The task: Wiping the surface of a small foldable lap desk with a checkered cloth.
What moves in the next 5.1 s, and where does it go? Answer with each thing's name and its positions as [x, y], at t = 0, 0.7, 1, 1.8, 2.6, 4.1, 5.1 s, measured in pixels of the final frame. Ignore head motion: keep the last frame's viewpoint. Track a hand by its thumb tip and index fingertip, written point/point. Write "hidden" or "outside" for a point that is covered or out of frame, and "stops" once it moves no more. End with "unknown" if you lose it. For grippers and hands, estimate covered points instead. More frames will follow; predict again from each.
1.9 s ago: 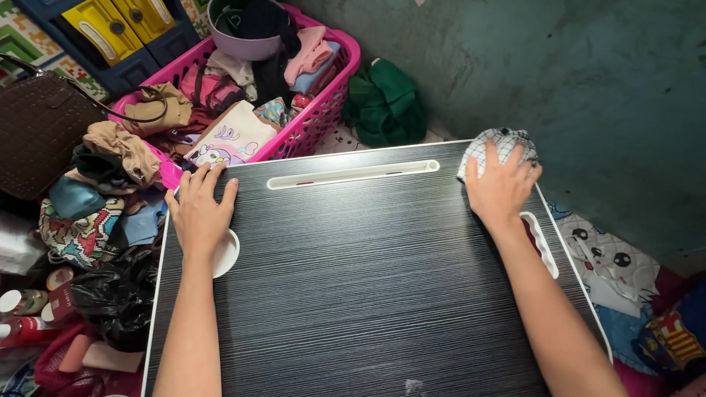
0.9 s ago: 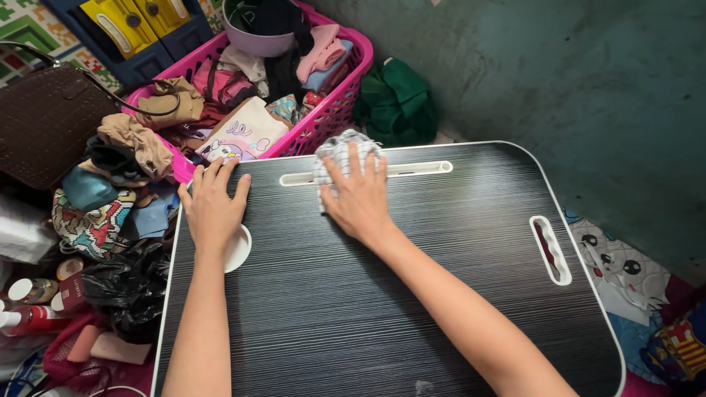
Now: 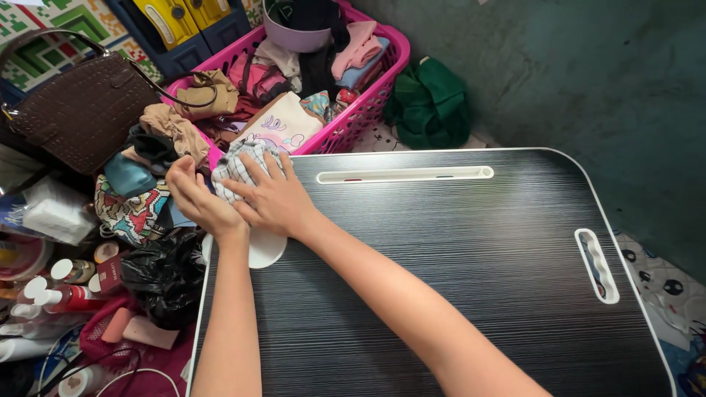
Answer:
white checkered cloth: [249, 172] [327, 210] [342, 203] [344, 211] [345, 210] [340, 202] [265, 197]
left hand: [172, 177]/[188, 160] [185, 174]/[205, 165] [188, 173]/[209, 165] [195, 170]/[213, 163] [198, 170]/[217, 163] [204, 168]/[221, 165] [190, 173]/[201, 167]
right hand: [237, 206]/[224, 180] [325, 236]/[311, 206] [342, 221]/[325, 183] [320, 223]/[342, 181] [320, 219]/[322, 184] [317, 212]/[323, 184] [252, 214]/[238, 190]

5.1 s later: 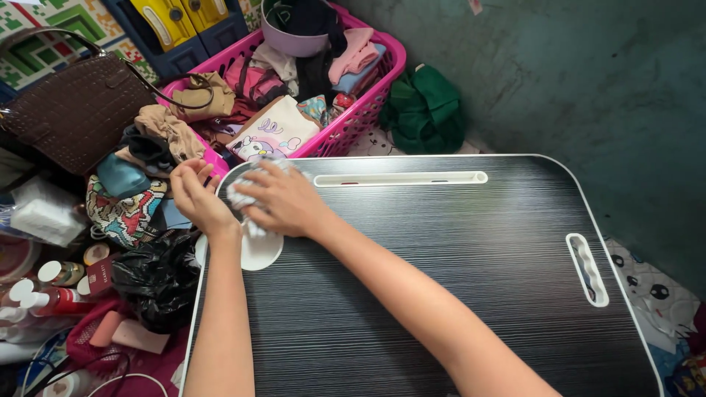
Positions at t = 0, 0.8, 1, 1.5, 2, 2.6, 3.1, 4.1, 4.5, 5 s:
white checkered cloth: [263, 195] [456, 191] [480, 191] [562, 195] [507, 195] [501, 196] [499, 196] [545, 176] [554, 195] [500, 168]
left hand: [185, 169]/[197, 163] [223, 164]/[227, 161] [225, 164]/[230, 160] [228, 164]/[232, 162] [228, 164]/[234, 163] [231, 168]/[235, 166] [392, 194]/[396, 170] [574, 199]/[563, 162] [569, 221]/[571, 190] [524, 185]/[515, 157]
right hand: [248, 212]/[235, 187] [430, 201]/[431, 170] [456, 196]/[459, 169] [541, 187]/[560, 170] [485, 201]/[484, 174] [483, 197]/[476, 173] [561, 172]/[556, 173] [581, 174]/[563, 182] [581, 168]/[558, 176] [566, 173]/[546, 180]

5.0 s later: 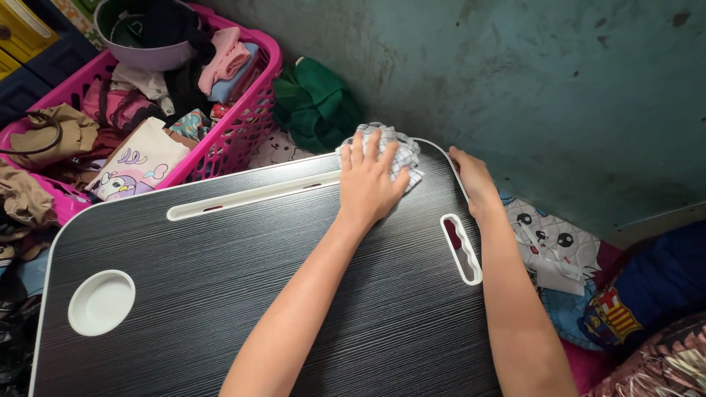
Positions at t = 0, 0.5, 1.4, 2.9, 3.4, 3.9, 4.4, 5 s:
white checkered cloth: [381, 158] [370, 166] [387, 193] [289, 188] [359, 178] [387, 179] [288, 187] [301, 212]
left hand: [406, 171]/[394, 143] [401, 178]/[378, 152] [408, 223]/[403, 188] [320, 196]/[294, 172] [385, 194]/[367, 167] [413, 198]/[401, 167] [309, 206]/[297, 177] [320, 236]/[316, 203]

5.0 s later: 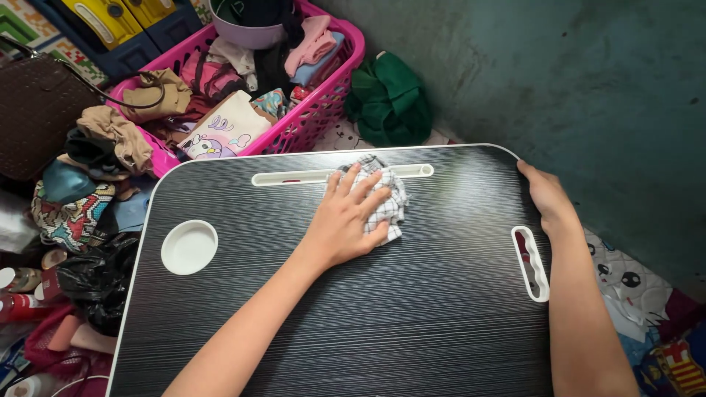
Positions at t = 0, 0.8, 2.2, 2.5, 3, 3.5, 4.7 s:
white checkered cloth: [372, 198] [372, 176] [243, 231] [216, 194] [245, 233] [210, 198] [219, 184]
left hand: [387, 225]/[387, 193] [393, 194]/[384, 161] [261, 249]/[252, 217] [240, 204]/[223, 178] [266, 249]/[252, 216] [233, 204]/[209, 181] [244, 188]/[218, 164]

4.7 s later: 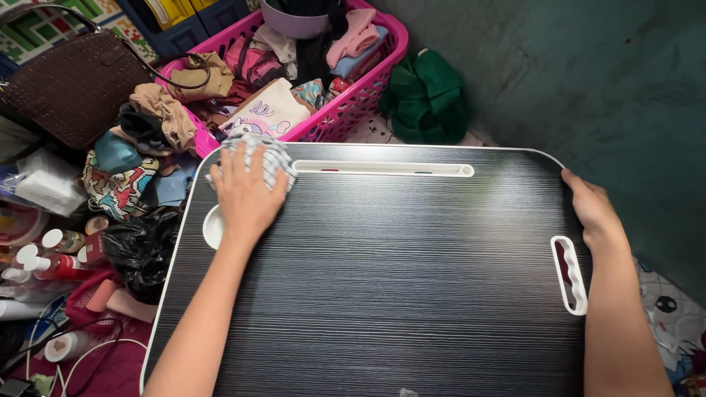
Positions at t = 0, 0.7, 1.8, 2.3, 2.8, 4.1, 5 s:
white checkered cloth: [255, 164] [351, 175] [555, 211] [534, 160] [545, 183] [558, 198] [456, 170]
left hand: [278, 170]/[256, 145] [375, 191]/[363, 160] [571, 249]/[579, 208] [556, 182]/[557, 147] [559, 209]/[568, 175] [578, 230]/[583, 193] [478, 194]/[474, 160]
right hand: [566, 170]/[555, 180] [567, 170]/[558, 178] [627, 168]/[591, 171] [606, 166]/[587, 167] [607, 165]/[589, 165] [599, 163]/[581, 164] [591, 163]/[572, 165]

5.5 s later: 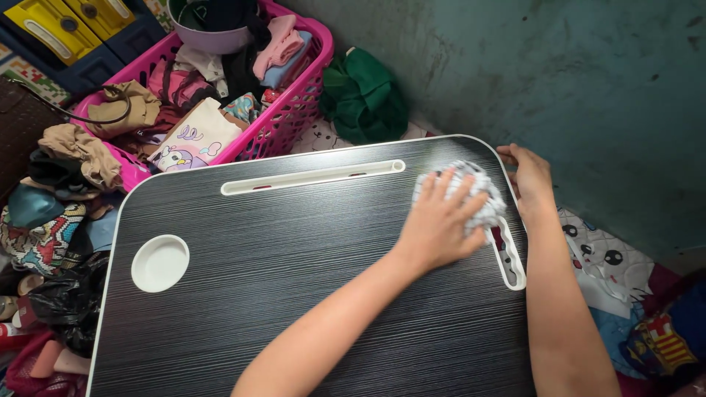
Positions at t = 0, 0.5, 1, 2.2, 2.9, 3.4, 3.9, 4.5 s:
white checkered cloth: [461, 200] [469, 230] [375, 183] [412, 237] [337, 214] [394, 181] [292, 180] [238, 196]
left hand: [481, 228]/[482, 192] [485, 264]/[493, 223] [398, 203]/[390, 168] [430, 270]/[433, 228] [356, 233]/[346, 195] [419, 204]/[412, 168] [316, 197]/[306, 165] [269, 198]/[246, 179]

